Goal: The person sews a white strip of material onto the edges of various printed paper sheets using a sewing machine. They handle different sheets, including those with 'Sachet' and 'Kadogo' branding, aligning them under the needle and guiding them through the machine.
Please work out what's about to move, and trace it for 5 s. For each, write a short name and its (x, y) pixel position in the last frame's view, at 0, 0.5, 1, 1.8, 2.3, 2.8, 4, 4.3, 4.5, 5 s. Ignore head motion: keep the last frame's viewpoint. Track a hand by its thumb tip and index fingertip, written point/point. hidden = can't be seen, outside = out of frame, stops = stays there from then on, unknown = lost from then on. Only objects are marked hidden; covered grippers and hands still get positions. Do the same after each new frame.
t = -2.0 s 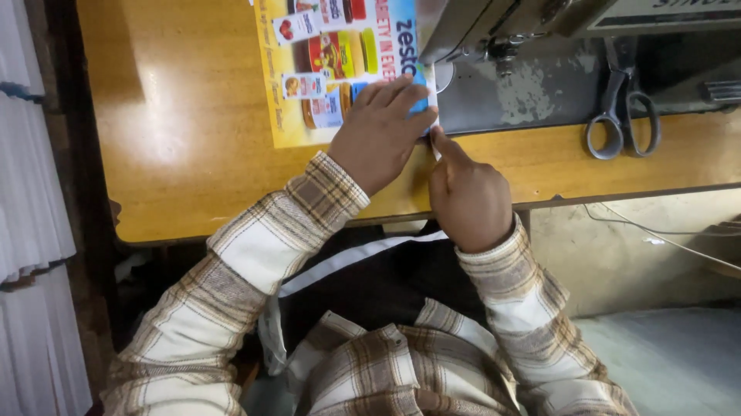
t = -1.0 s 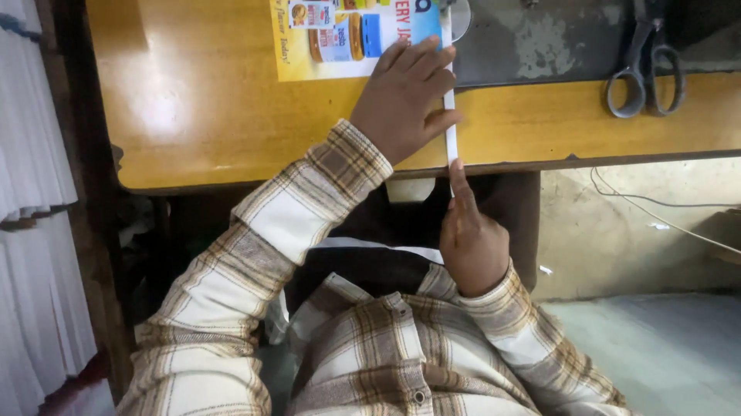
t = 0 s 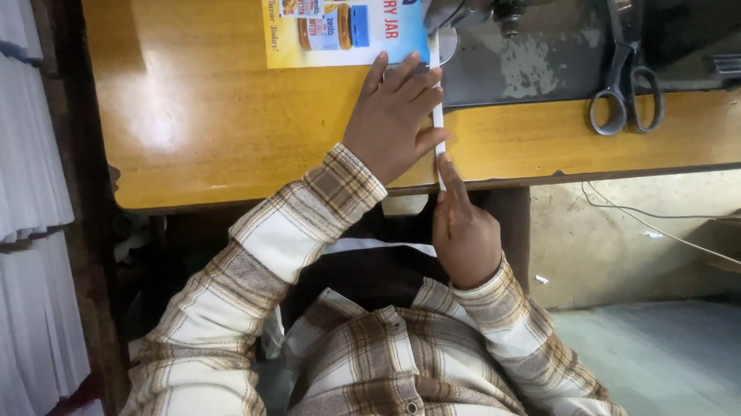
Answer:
Zesta printed sheet: (347, 18) (324, 6) stops
purple Kadogo printed sheet: hidden outside outside outside outside (300, 155) (350, 160) (350, 158) (348, 157) (346, 148)
white strip of material: (439, 121) (437, 135) (431, 123) (434, 128) (427, 135) (431, 137) (436, 143) (435, 146) (434, 139) (432, 137)
left hand: (446, 132)/(441, 96) (436, 127)/(433, 90) outside outside outside (400, 146)/(401, 135) (425, 141)/(441, 96) (427, 142)/(435, 115) (440, 144)/(432, 120) (444, 150)/(428, 118)
right hand: (445, 198)/(444, 163) (444, 222)/(444, 186) (440, 220)/(442, 185) (442, 224)/(445, 188) (437, 227)/(439, 194) (438, 227)/(440, 184) (441, 226)/(441, 189) (439, 227)/(437, 189) (438, 228)/(433, 190) (437, 220)/(434, 185)

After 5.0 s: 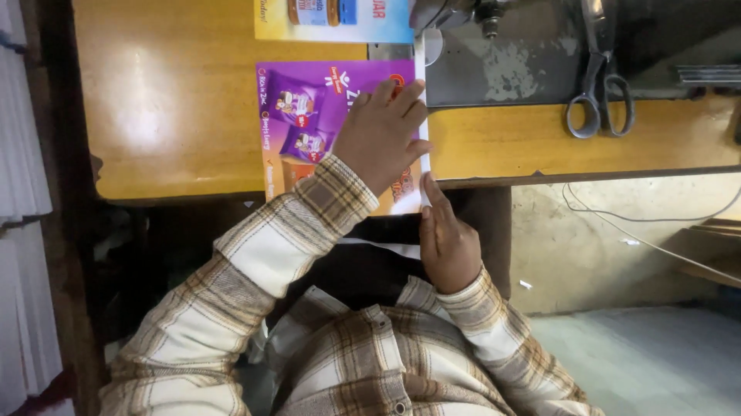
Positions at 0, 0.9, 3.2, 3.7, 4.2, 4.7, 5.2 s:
purple Kadogo printed sheet: (340, 136) (338, 106) (336, 3) (336, 3) (336, 3) (338, 0) (340, 9)
white strip of material: (424, 129) (426, 148) (426, 95) (430, 114) (429, 116) (431, 140) (430, 146)
left hand: (434, 144)/(420, 113) (433, 131)/(421, 102) (477, 208)/(505, 188) unknown
right hand: (427, 210)/(425, 177) (429, 219)/(430, 185) (442, 164)/(439, 129) (434, 202)/(433, 156) (426, 216)/(425, 177) (433, 220)/(429, 177) (431, 223)/(428, 179)

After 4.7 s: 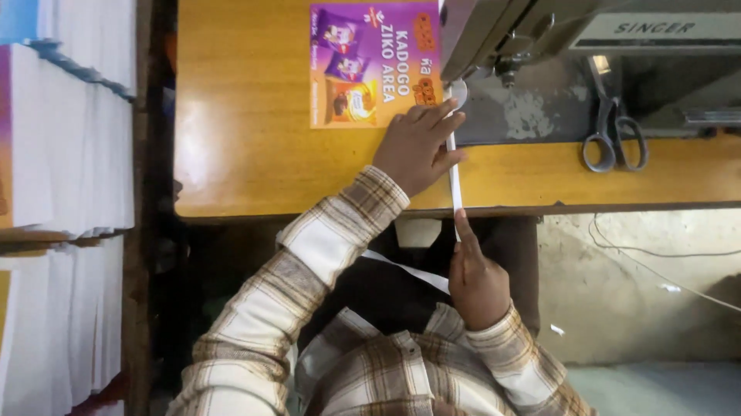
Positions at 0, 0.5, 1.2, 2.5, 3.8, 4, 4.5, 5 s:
yellow Golden Biscuits printed sheet: (5, 324) (5, 324) (5, 324) (5, 324) outside outside (358, 167) (374, 177)
white strip of material: (455, 176) (453, 181) (452, 158) (453, 154) (451, 162) (452, 162) (452, 161) (454, 136)
left hand: (467, 155)/(464, 115) (464, 165)/(454, 134) (466, 176)/(452, 139) (402, 229)/(401, 203) outside outside (429, 191)/(429, 187) (448, 184)/(442, 174)

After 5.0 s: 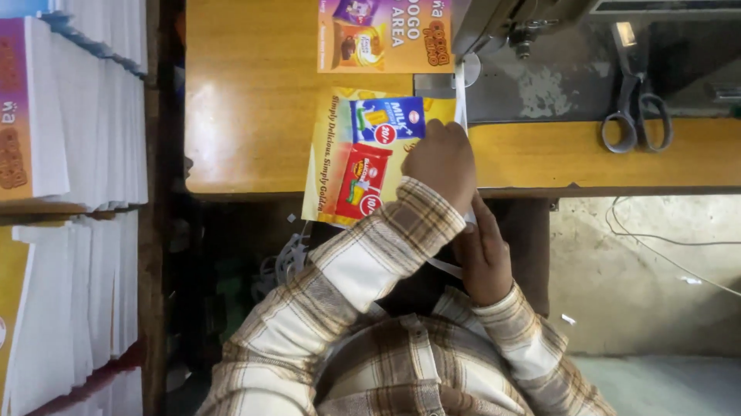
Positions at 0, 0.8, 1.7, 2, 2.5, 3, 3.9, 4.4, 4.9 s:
yellow Golden Biscuits printed sheet: (380, 156) (392, 158) (388, 152) (389, 151) (387, 148) (387, 119) (385, 90) (385, 62) (379, 23)
white strip of material: (462, 113) (467, 146) (463, 152) (462, 155) (462, 148) (462, 131) (459, 148) (459, 118) (459, 97)
left hand: (455, 164)/(450, 153) (456, 159)/(456, 142) (451, 149)/(471, 119) (458, 152)/(470, 124) (474, 169)/(462, 129) (466, 142)/(462, 108) (458, 164)/(461, 150) (454, 139)/(456, 129) (454, 111)/(455, 97)
right hand: (470, 224)/(474, 192) (481, 221)/(473, 189) (466, 227)/(469, 194) (458, 227)/(464, 187) (459, 227)/(460, 186) (461, 215)/(465, 182) (466, 208)/(459, 171) (470, 169)/(460, 138) (464, 140)/(461, 114)

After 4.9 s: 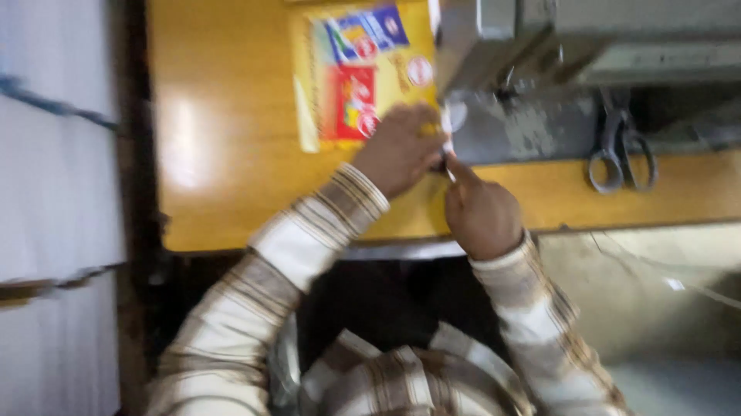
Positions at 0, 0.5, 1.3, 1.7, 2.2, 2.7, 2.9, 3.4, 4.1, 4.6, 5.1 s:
white strip of material: (448, 144) (450, 150) (452, 177) (453, 179) (452, 179) (452, 178) (451, 179) (452, 182) (461, 186) (458, 184) (457, 181)
left hand: (444, 159)/(444, 144) (443, 164)/(448, 151) (441, 169)/(456, 153) (445, 168)/(457, 154) (446, 167)/(457, 154) (445, 168)/(457, 153) (445, 168)/(456, 154) (446, 167)/(456, 155) (449, 171)/(460, 155) (447, 168)/(457, 154) (445, 168)/(457, 142)
right hand: (455, 187)/(451, 160) (458, 175)/(453, 161) (459, 241)/(460, 205) (459, 241)/(461, 206) (459, 243)/(461, 209) stops

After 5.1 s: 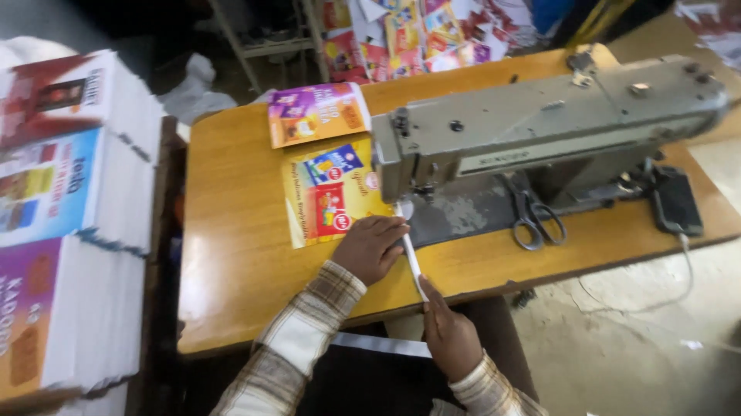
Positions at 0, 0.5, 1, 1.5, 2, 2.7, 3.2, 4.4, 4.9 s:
left hand: (402, 248)/(408, 229) (399, 247)/(407, 229) (400, 245)/(407, 227) (401, 242)/(405, 229) (411, 250)/(402, 237) (415, 258)/(406, 241) (417, 268)/(409, 247) (417, 287)/(413, 277) (405, 279)/(402, 271)
right hand: (426, 309)/(423, 280) (426, 310)/(422, 279) (423, 307)/(422, 277) (422, 317)/(422, 284) (423, 318)/(421, 289) (425, 327)/(424, 292) (425, 327)/(424, 293) (432, 331)/(424, 298) (445, 342)/(439, 307)

